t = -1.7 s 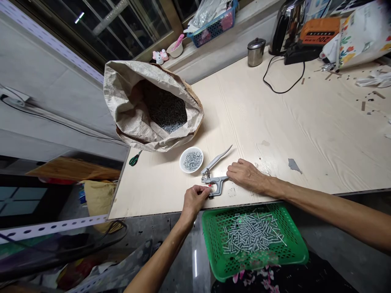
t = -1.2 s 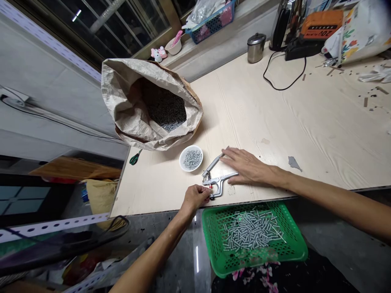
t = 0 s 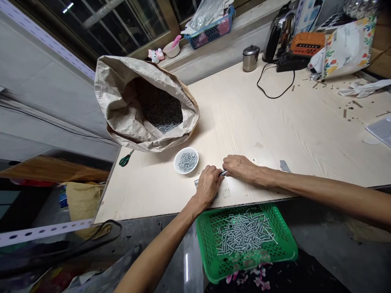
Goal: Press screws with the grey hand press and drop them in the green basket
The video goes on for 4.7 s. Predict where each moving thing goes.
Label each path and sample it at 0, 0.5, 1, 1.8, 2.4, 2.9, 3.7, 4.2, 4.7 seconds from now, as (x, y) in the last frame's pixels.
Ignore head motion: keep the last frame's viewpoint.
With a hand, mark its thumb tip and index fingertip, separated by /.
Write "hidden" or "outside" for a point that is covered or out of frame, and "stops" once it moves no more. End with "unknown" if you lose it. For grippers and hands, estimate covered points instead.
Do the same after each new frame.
grey hand press: (220, 176) (210, 184) (215, 178) (217, 172) (217, 171) (217, 172) stops
small silver screw: hidden hidden hidden hidden (194, 169) (214, 183) (210, 185) (213, 186) (215, 188)
left hand: (224, 175)/(223, 176) (196, 181)/(199, 181) (210, 200)/(213, 191) (182, 165)/(184, 165) (192, 169)/(194, 170) (213, 186)/(217, 183) (210, 185)/(211, 184) (214, 185)/(213, 190) (219, 187)/(211, 195)
right hand: (225, 172)/(228, 173) (222, 182)/(222, 181) (228, 173)/(228, 176) (230, 168)/(229, 170) (230, 167)/(229, 170) (229, 164)/(224, 164) (229, 170)/(230, 171) (232, 172)/(234, 176) (233, 172)/(234, 177)

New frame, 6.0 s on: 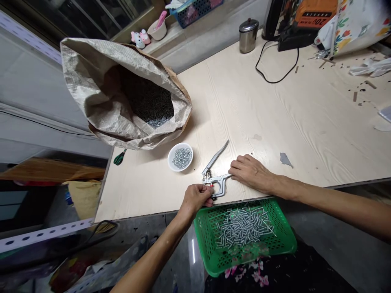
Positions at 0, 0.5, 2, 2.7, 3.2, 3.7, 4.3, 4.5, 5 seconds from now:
grey hand press: (217, 176) (218, 176) (226, 173) (215, 178) stops
left hand: (215, 189)/(214, 193) (216, 189)/(214, 192) (231, 173)/(228, 162) (239, 192)/(240, 178) (207, 189)/(206, 195) (177, 164)/(179, 165) (174, 161)/(177, 163) stops
right hand: (232, 176)/(233, 174) (236, 179)/(221, 155) (234, 174)/(229, 164) (222, 148)/(222, 154) stops

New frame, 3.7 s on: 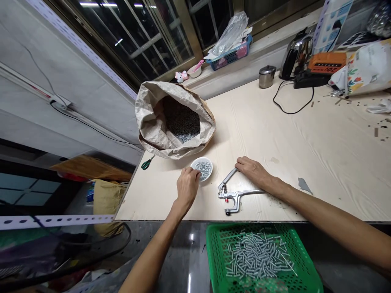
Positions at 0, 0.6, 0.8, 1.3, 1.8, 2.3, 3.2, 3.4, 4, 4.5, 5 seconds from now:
small silver screw: hidden hidden hidden hidden (220, 195) (227, 202) (228, 204) (228, 204) (226, 205) (226, 202) (228, 205)
left hand: (199, 174)/(200, 175) (196, 171)/(197, 173) (196, 172)/(198, 173) (196, 169)/(196, 171) (222, 194)/(217, 196) (230, 203)/(226, 203) (235, 203)/(227, 208) (232, 204)/(227, 207) (229, 204)/(224, 205) (230, 199)/(226, 204) (231, 202)/(228, 208)
right hand: (242, 166)/(239, 172) (242, 166)/(240, 172) (241, 166)/(239, 171) (241, 165)/(240, 171) (243, 165)/(240, 171) (238, 179)/(236, 170) (246, 199)/(234, 172) (246, 199)/(234, 171) (245, 198)/(234, 170) (244, 191)/(246, 189) (249, 194)/(249, 200)

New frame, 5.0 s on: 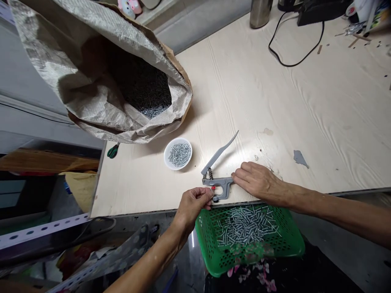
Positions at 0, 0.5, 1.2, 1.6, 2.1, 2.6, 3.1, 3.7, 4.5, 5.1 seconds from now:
grey hand press: (220, 179) (220, 181) (222, 181) (222, 180) (233, 174) (219, 180) (217, 182) (215, 177) stops
small silver screw: hidden hidden hidden hidden hidden hidden hidden hidden (175, 157) (207, 189)
left hand: (217, 190)/(214, 195) (221, 197)/(215, 202) (222, 196)/(216, 200) (216, 189)/(211, 194) (239, 178)/(238, 166) (246, 189)/(251, 180) (211, 188)/(206, 194) (203, 196)/(203, 193) (176, 158)/(178, 159) (208, 186)/(206, 190)
right hand: (237, 179)/(238, 184) (238, 179)/(239, 186) (240, 185)/(224, 154) (239, 180)/(233, 167) (245, 176)/(241, 167) (242, 165)/(241, 162) (233, 147)/(233, 151) (228, 143)/(226, 147) (228, 142)/(227, 147) (231, 141)/(228, 146)

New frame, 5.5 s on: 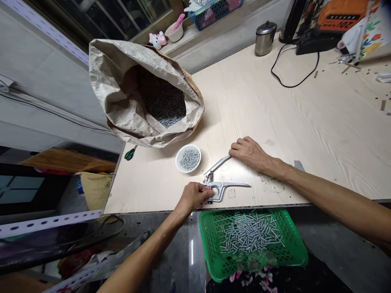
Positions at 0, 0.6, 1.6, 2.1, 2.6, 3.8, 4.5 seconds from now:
grey hand press: (220, 182) (221, 187) (221, 187) (220, 183) (222, 187) (230, 188) (214, 186)
left hand: (215, 190)/(211, 197) (216, 196)/(210, 202) (215, 196)/(212, 201) (214, 196)/(212, 201) (215, 197)/(212, 203) (238, 195)/(239, 174) (242, 202)/(246, 196)
right hand: (236, 151)/(234, 155) (235, 153)/(234, 159) (236, 153)/(236, 159) (237, 152)/(233, 157) (240, 154)/(239, 161) (242, 196)/(233, 171) (240, 169)/(239, 169)

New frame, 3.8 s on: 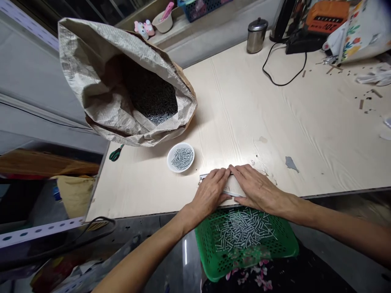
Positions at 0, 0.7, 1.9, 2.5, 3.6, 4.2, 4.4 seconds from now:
grey hand press: (225, 187) (209, 186) (221, 172) (223, 171) (222, 171) (224, 173) (224, 174)
left hand: (233, 194)/(234, 172) (237, 200)/(241, 194) (203, 186)/(204, 182) (201, 194)/(203, 188) (180, 160)/(183, 162) (211, 184)/(211, 183) (213, 185)/(213, 184)
right hand: (236, 194)/(227, 169) (234, 167)/(233, 167) (233, 142)/(231, 146) (234, 140)/(234, 145) (234, 141)/(232, 145) (239, 138)/(233, 142) (239, 139)/(228, 142)

